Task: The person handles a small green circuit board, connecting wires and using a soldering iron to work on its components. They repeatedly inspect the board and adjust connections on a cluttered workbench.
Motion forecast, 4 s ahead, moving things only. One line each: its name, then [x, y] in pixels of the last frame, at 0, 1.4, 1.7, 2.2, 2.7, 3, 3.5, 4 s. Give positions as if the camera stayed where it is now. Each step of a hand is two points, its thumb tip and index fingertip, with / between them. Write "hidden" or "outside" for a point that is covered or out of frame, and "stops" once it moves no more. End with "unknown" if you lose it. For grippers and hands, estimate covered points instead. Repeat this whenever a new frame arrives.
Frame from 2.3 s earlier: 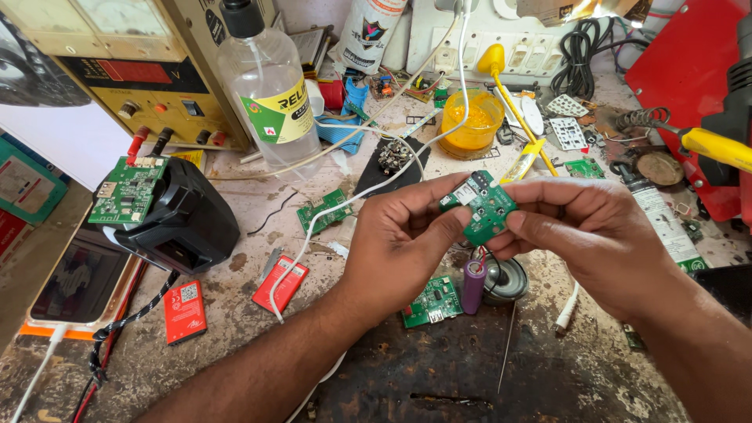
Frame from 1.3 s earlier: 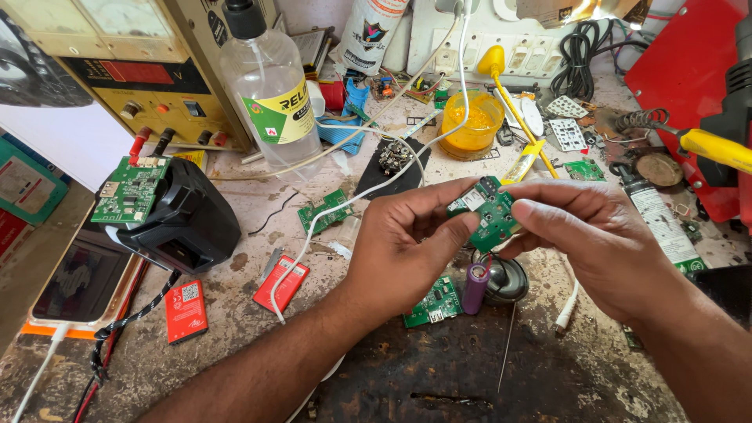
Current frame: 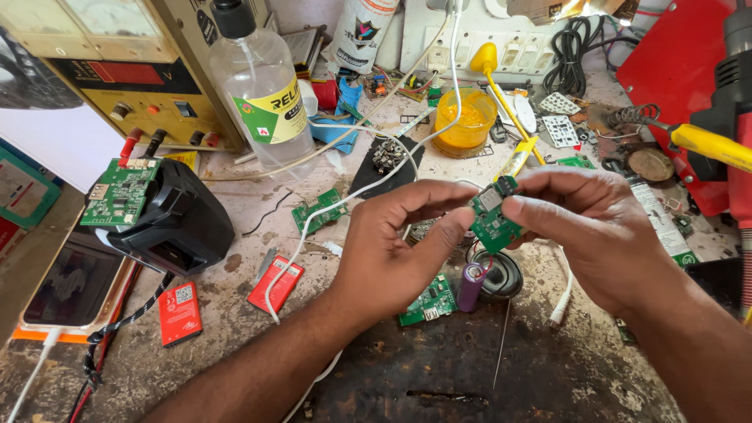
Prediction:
green circuit board with metal card slot: [496, 215] [500, 217] [503, 216] [510, 211] [522, 220] [511, 221] [536, 249] [535, 252]
white charging cable: [566, 294] [566, 294] [566, 294] [393, 214] [466, 192] [466, 192] [589, 184] [549, 100]
left hand: [466, 220]/[472, 194] [458, 220]/[474, 208] [459, 225]/[473, 211] [379, 232]/[373, 227] [497, 266]/[496, 252] [502, 238]/[507, 235] [523, 267]/[517, 254] [518, 258]/[507, 254]
right hand: [524, 208]/[514, 192] [531, 202]/[522, 189] [531, 200]/[520, 192] [530, 202]/[510, 199] [539, 210]/[525, 200] [558, 226]/[561, 231] [600, 228]/[597, 187] [570, 170]/[556, 169]

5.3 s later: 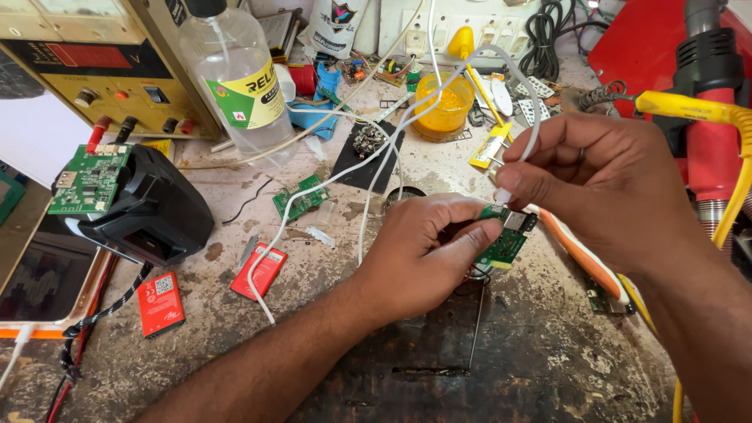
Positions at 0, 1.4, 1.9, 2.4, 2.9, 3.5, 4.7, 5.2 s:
green circuit board with metal card slot: [506, 235] [493, 199] [492, 201] [484, 204] [485, 203] [484, 207] [485, 207] [474, 197]
white charging cable: [493, 51] [424, 33] [400, 41] [373, 56] [369, 71] [366, 71] [359, 68] [336, 83]
left hand: [495, 228]/[491, 233] [470, 213]/[483, 182] [459, 160]/[463, 124] [486, 156]/[492, 145] [484, 161]/[486, 147] [481, 164]/[489, 156] [486, 164]/[491, 152] [464, 162]/[468, 154]
right hand: [510, 178]/[511, 171] [520, 192]/[506, 164] [521, 193]/[475, 186] [517, 183]/[473, 202] [508, 178]/[468, 180] [505, 182]/[470, 199] [505, 184]/[472, 201] [512, 196]/[473, 185]

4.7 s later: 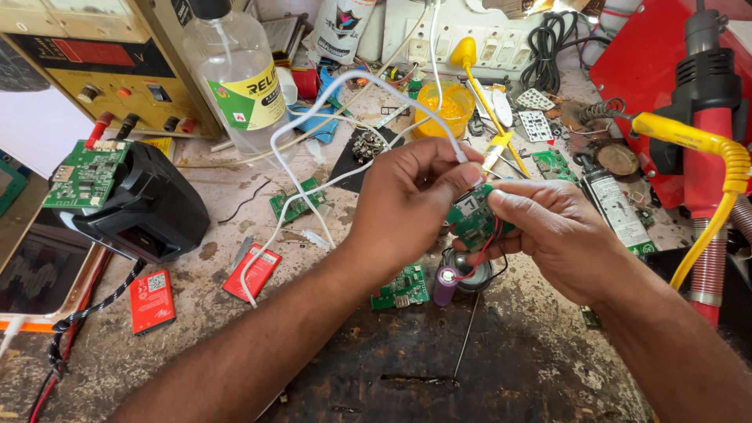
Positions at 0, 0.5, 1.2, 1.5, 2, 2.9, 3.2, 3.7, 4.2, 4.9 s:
green circuit board with metal card slot: [476, 215] [466, 205] [467, 200] [467, 199] [467, 201] [464, 204] [446, 204] [450, 207] [451, 214] [490, 184]
white charging cable: [353, 74] [329, 88] [343, 146] [343, 142] [342, 144] [336, 133] [310, 83] [318, 89] [315, 92] [309, 110]
left hand: [478, 172]/[483, 161] [455, 170]/[460, 162] [463, 176]/[463, 167] [463, 175]/[462, 166] [463, 175]/[463, 168] [462, 175]/[465, 165] [435, 157]/[437, 152] [441, 168]/[444, 162] [440, 172]/[447, 167] [461, 188]/[465, 169]
right hand: [496, 194]/[463, 209] [503, 205]/[465, 193] [493, 217]/[478, 186] [489, 221]/[480, 187] [488, 217]/[484, 188] [488, 217]/[479, 195] [494, 206]/[464, 189] [481, 210]/[465, 194] [482, 218]/[467, 200] [475, 220]/[489, 153]

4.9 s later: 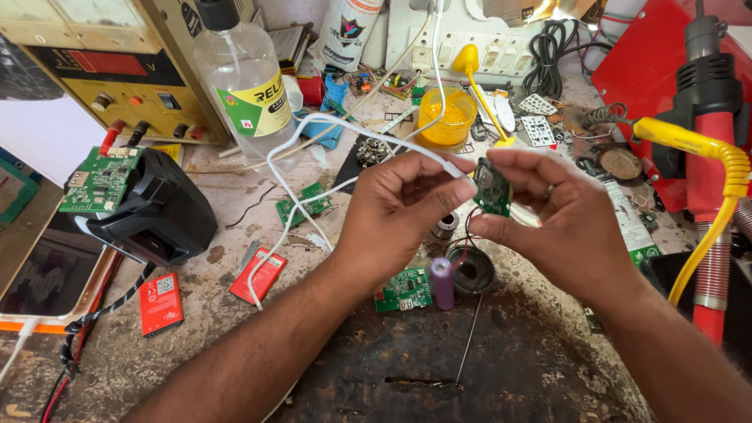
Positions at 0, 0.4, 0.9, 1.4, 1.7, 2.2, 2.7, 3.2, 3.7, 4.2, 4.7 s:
green circuit board with metal card slot: [492, 188] [497, 193] [493, 193] [501, 179] [491, 182] [491, 183] [445, 194] [387, 135] [290, 143] hidden hidden
white charging cable: [315, 116] [320, 101] [319, 104] [318, 87] [331, 87] [343, 105] [345, 107] [345, 107] [345, 107] [345, 107] [378, 126]
purple cylindrical battery: [442, 283] [435, 257] [436, 256] [433, 259] [440, 253] [441, 258] [441, 258] [445, 257] stops
thin metal rod: [469, 340] [469, 340] [469, 340] [445, 335] [440, 332] [447, 330] stops
left hand: [464, 192]/[468, 173] [453, 188]/[462, 180] [458, 186]/[466, 175] [427, 181]/[435, 170] [426, 185]/[427, 177] [415, 178]/[383, 142] [456, 199]/[459, 162] [388, 145]/[383, 124] [295, 143]/[299, 123] [278, 189]/[296, 157] [352, 189]/[337, 168]
right hand: [478, 224]/[491, 158] [464, 219]/[501, 153] [471, 223]/[498, 160] [531, 182]/[490, 140] [528, 174]/[482, 151] [518, 172]/[486, 157] [470, 217]/[480, 191] [476, 210]/[480, 203] [488, 201]/[485, 199] [487, 204]/[483, 200] [499, 195]/[490, 201]

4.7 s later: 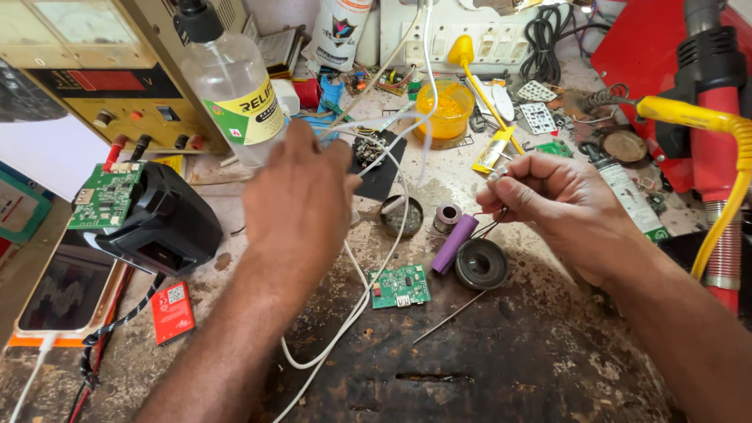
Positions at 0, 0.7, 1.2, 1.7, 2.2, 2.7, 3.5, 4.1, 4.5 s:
green circuit board with USB port and red socket: [399, 287] [419, 295] [330, 254] [263, 223] stops
green circuit board with USB port and white sockets: [553, 150] [553, 150] [553, 150] [553, 150] [565, 161] [559, 138] [472, 197] [472, 203] [473, 205]
white charging cable: [376, 122] [318, 121] stops
purple cylindrical battery: [454, 243] [501, 243] [503, 244] [516, 260] [522, 253] [517, 257] [494, 224] hidden hidden
small round speaker: [481, 264] [499, 268] [500, 269] [500, 281] [497, 277] [495, 278] [481, 260] stops
left hand: [354, 186]/[338, 167] [414, 314]/[403, 275] [288, 174]/[275, 171] [481, 192]/[474, 185] [564, 181]/[540, 146] [557, 162]/[556, 138] [461, 232]/[467, 150] [467, 249]/[459, 158] [455, 244]/[459, 149]
right hand: [501, 184]/[493, 190] [567, 205]/[562, 205] [567, 207]/[560, 208] [534, 299]/[541, 286] [533, 302]/[534, 291] [537, 297]/[534, 293] [517, 200]/[503, 195] [513, 211]/[504, 201] [503, 223]/[495, 208]

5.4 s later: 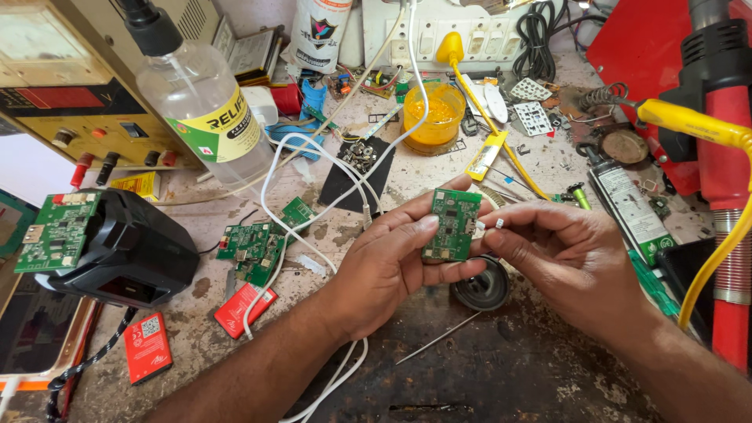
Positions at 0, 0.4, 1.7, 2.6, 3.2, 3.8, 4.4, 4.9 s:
green circuit board with USB port and white sockets: [452, 226] [461, 231] [452, 211] [403, 227] [405, 228] [407, 225] [416, 227] [443, 238]
purple cylindrical battery: hidden hidden [473, 251] [470, 249] [472, 250] [486, 243] [479, 244] hidden
small round speaker: [482, 284] [481, 283] [479, 282] [480, 280] [481, 280] [496, 270] [493, 275] [493, 275]
left hand: [432, 218]/[466, 183] [449, 231]/[477, 192] [445, 248]/[448, 169] [386, 186]/[462, 191] [384, 188]/[467, 191] [387, 185]/[463, 184] [396, 187]/[464, 180] [413, 203]/[471, 185]
right hand: [500, 242]/[488, 223] [496, 244]/[485, 224] [502, 238]/[493, 224] [502, 237]/[491, 223] [512, 226]/[500, 214] [526, 208]/[518, 188] [498, 250]/[508, 220] [465, 297]/[476, 246]

